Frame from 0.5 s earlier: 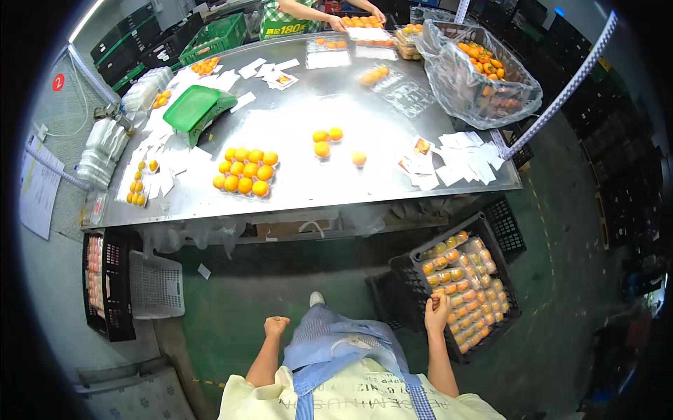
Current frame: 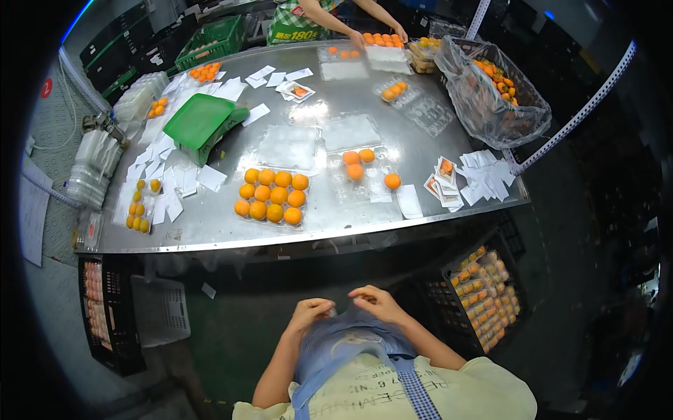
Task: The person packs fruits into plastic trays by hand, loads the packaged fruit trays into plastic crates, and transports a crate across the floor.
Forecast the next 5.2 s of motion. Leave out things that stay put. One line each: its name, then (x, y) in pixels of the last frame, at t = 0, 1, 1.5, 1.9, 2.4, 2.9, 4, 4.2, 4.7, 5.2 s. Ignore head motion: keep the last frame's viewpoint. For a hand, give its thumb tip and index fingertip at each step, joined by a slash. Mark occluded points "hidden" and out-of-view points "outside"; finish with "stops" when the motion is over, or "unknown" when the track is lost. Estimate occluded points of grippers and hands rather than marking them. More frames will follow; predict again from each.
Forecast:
single orange: (392, 181) (392, 181) (392, 181) (392, 181) (392, 181) (392, 181) (392, 181) (392, 181) (377, 189) (374, 196)
partly filled clear clamshell tray of oranges: (357, 161) (357, 161) (357, 161) (357, 161) (357, 161) (358, 160) (359, 157) (347, 162) (339, 162) (339, 162)
clear clamshell tray of twelve oranges: (277, 184) (277, 184) (277, 184) (277, 184) (277, 184) (277, 185) (276, 185) (258, 191) (253, 184) (253, 184)
left hand: (330, 304)/(332, 305) (335, 199)/(340, 204) (314, 181)/(322, 185) (297, 170)/(299, 170) (225, 202)/(225, 199) (236, 204)/(240, 206) (242, 214)/(244, 215) (226, 220)/(227, 221) (303, 178)/(304, 167) (317, 203)/(327, 197)
right hand: (357, 302)/(353, 296) (341, 192)/(335, 196) (320, 174)/(317, 178) (296, 163)/(291, 166) (332, 205)/(331, 207) (362, 190)/(359, 194) (365, 188)/(361, 194) (344, 193)/(337, 202) (375, 190)/(378, 176) (372, 194)/(377, 183)

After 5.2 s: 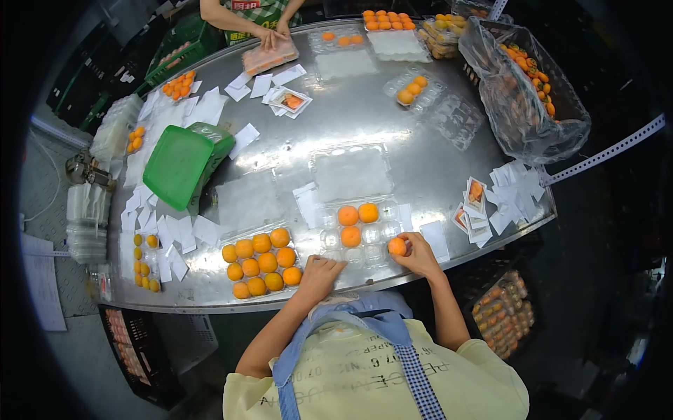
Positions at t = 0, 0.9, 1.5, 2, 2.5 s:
single orange: (396, 247) (352, 250) (417, 217) (386, 213) (388, 211)
left hand: (333, 273)/(344, 265) (349, 267)/(343, 238) (290, 236)/(305, 229) (323, 272)/(313, 256) (313, 257)/(306, 245)
right hand: (396, 254)/(400, 237) (356, 264)/(358, 233) (421, 218)/(415, 216) (388, 222)/(387, 205) (397, 239)/(403, 227)

